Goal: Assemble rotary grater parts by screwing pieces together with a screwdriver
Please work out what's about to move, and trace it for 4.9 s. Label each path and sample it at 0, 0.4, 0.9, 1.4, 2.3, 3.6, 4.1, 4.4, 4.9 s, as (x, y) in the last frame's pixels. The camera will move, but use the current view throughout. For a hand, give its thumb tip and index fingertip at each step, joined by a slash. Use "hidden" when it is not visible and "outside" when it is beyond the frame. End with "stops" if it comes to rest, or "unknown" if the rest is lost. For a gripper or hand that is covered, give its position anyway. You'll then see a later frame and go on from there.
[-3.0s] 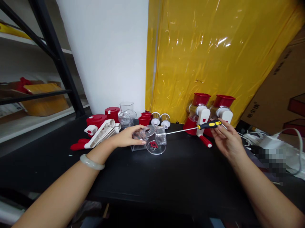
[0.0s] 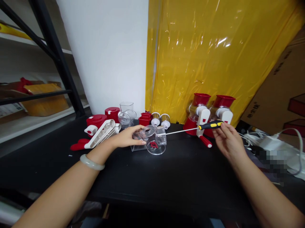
black and yellow screwdriver: (200, 127) (199, 127) (199, 127) (199, 127) (199, 128) (200, 133) stops
right hand: (220, 124)/(222, 123) (217, 126)/(221, 121) (221, 124)/(223, 124) (218, 126)/(223, 122) (218, 124)/(222, 122) (219, 123)/(215, 122) (224, 123)/(211, 124) (216, 125)/(210, 125) (212, 125)/(209, 125)

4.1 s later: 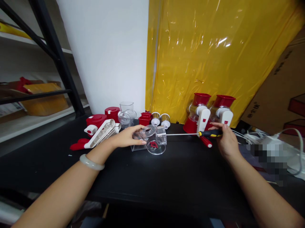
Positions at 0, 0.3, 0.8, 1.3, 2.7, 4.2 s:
right hand: (224, 123)/(211, 124) (216, 125)/(210, 126) (212, 125)/(210, 126) (213, 125)/(209, 127) (216, 124)/(215, 123) (218, 123)/(213, 126)

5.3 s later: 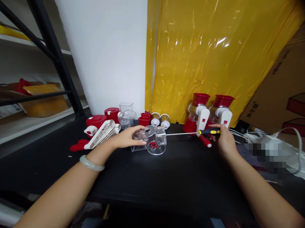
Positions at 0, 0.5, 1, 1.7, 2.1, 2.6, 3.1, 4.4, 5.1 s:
right hand: (222, 123)/(209, 127) (220, 128)/(215, 124) (222, 131)/(217, 123) (218, 123)/(216, 124) (222, 122)/(215, 124) (220, 122)/(216, 120) (220, 122)/(216, 120) (217, 124)/(220, 120) (215, 125)/(218, 122)

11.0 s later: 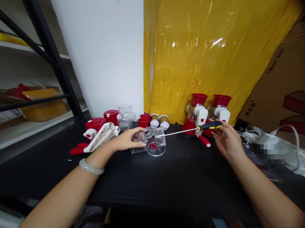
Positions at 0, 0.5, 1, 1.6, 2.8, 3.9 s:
right hand: (217, 125)/(218, 121) (215, 125)/(219, 120) (219, 123)/(219, 121) (216, 126)/(220, 122) (214, 124)/(219, 126) (210, 129)/(212, 123)

